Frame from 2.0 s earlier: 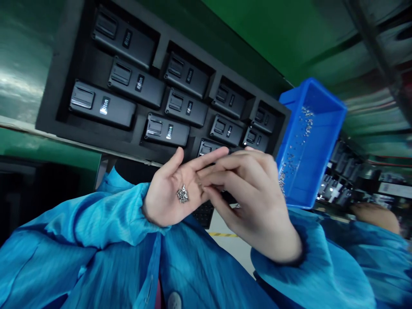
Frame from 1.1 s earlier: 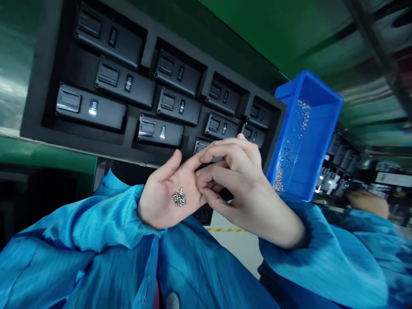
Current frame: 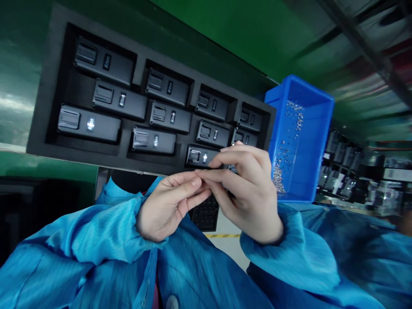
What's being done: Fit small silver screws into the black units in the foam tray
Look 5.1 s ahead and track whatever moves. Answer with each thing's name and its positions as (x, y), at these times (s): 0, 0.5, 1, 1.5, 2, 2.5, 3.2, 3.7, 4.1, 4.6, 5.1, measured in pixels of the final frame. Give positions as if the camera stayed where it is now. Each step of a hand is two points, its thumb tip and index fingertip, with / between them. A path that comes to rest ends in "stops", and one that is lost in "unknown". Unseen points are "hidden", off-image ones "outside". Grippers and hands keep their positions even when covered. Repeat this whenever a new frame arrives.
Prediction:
bunch of small silver screws: (174, 206) (177, 207) hidden hidden hidden (190, 180) (192, 180) (191, 183) (192, 182) (191, 179) (188, 176)
small silver screw: hidden hidden (217, 187) (255, 145) (242, 121) hidden hidden hidden hidden hidden hidden
small silver screw: hidden hidden hidden hidden hidden hidden hidden hidden hidden (213, 166) (246, 105)
left hand: (201, 176)/(208, 173) (201, 175)/(208, 174) (220, 183)/(217, 192) (242, 175)/(239, 185) (232, 163)/(247, 179) (194, 145)/(232, 147) (184, 136)/(229, 135) (190, 141)/(224, 133) (189, 144)/(225, 136) (191, 142)/(228, 137) (191, 138)/(227, 138)
right hand: (210, 175)/(196, 176) (212, 182)/(193, 172) (226, 183)/(223, 187) (260, 146)/(259, 150) (249, 118)/(242, 121) (247, 129)/(237, 124) (206, 166)/(204, 170) (201, 169)/(198, 177) (205, 169)/(204, 180) (226, 157)/(225, 160) (252, 101)/(247, 105)

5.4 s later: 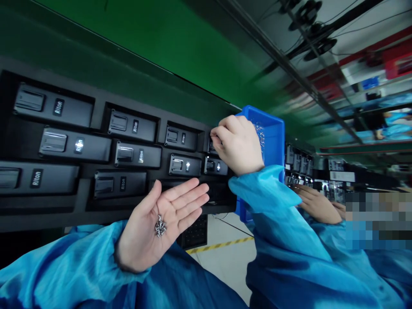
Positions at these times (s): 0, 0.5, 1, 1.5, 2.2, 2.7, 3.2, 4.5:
bunch of small silver screws: (160, 227) (158, 233) (158, 234) (158, 234) (158, 234) (160, 232) (180, 227) (158, 232)
left hand: (163, 179)/(197, 180) (160, 183)/(195, 183) (160, 184)/(196, 185) (160, 184)/(197, 184) (161, 185)/(197, 185) (161, 186)/(199, 182) (170, 183)/(212, 180) (155, 184)/(197, 178)
right hand: (215, 132)/(210, 137) (215, 137)/(209, 138) (219, 147)/(208, 137) (217, 143)/(208, 137) (218, 144)/(210, 140) (210, 147)/(210, 136) (215, 146)/(211, 134) (218, 138)/(214, 141)

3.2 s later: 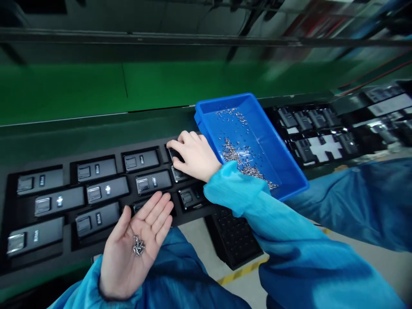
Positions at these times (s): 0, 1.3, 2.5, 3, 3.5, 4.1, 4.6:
bunch of small silver screws: (138, 246) (117, 256) (101, 267) (109, 266) (111, 257) (109, 261) (101, 270)
left hand: (133, 207)/(161, 192) (118, 213)/(140, 197) (96, 222)/(125, 205) (109, 222)/(132, 204) (116, 216)/(135, 201) (112, 217)/(133, 204) (105, 221)/(127, 209)
right hand: (175, 156)/(169, 148) (174, 149)/(174, 152) (169, 147)/(169, 151) (173, 138)/(172, 141) (170, 148)/(171, 149) stops

